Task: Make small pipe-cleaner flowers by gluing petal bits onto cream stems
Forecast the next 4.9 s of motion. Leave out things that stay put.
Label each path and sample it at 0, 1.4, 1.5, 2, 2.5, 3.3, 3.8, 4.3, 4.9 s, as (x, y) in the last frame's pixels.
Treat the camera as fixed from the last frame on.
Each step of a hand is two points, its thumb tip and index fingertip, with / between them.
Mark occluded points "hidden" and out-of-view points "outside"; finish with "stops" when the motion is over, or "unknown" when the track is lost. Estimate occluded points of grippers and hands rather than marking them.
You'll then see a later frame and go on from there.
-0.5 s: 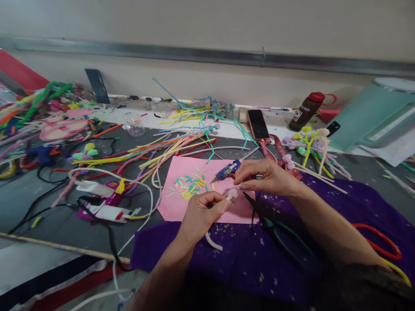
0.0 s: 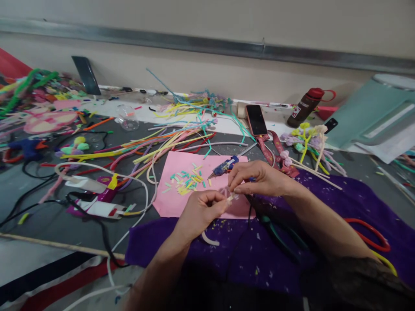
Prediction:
cream pipe-cleaner stem with pale pink flower: (204, 234) (204, 225) (204, 218) (204, 219) (203, 215) (206, 204) stops
blue hot glue gun: (225, 167) (225, 167) (225, 167) (227, 166) (228, 167) (230, 159) (229, 165) (228, 165) (226, 167)
left hand: (229, 202)/(227, 210) (227, 197)/(226, 204) (223, 194)/(224, 200) (204, 188)/(208, 191) (205, 184)/(208, 188) (191, 177)/(196, 177) stops
right hand: (236, 193)/(232, 195) (240, 168)/(229, 170) (237, 170)/(229, 174) (239, 167)/(236, 172) (235, 174)/(241, 174) (234, 172)/(227, 174) (230, 178)/(229, 186) (229, 179)/(237, 193) (228, 180)/(238, 194)

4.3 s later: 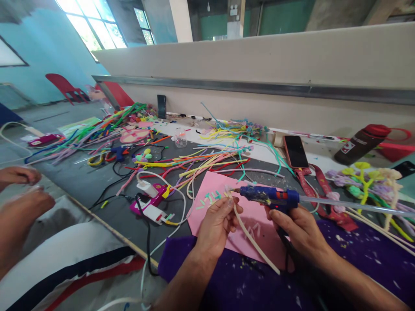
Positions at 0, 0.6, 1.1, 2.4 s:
blue hot glue gun: (271, 197) (269, 198) (269, 199) (262, 193)
left hand: (234, 200)/(237, 201) (233, 200)/(236, 200) (233, 201)/(235, 201) (244, 206)/(245, 209)
right hand: (271, 212)/(277, 230) (270, 213)/(278, 231) (270, 213)/(274, 229) (272, 200)/(273, 200)

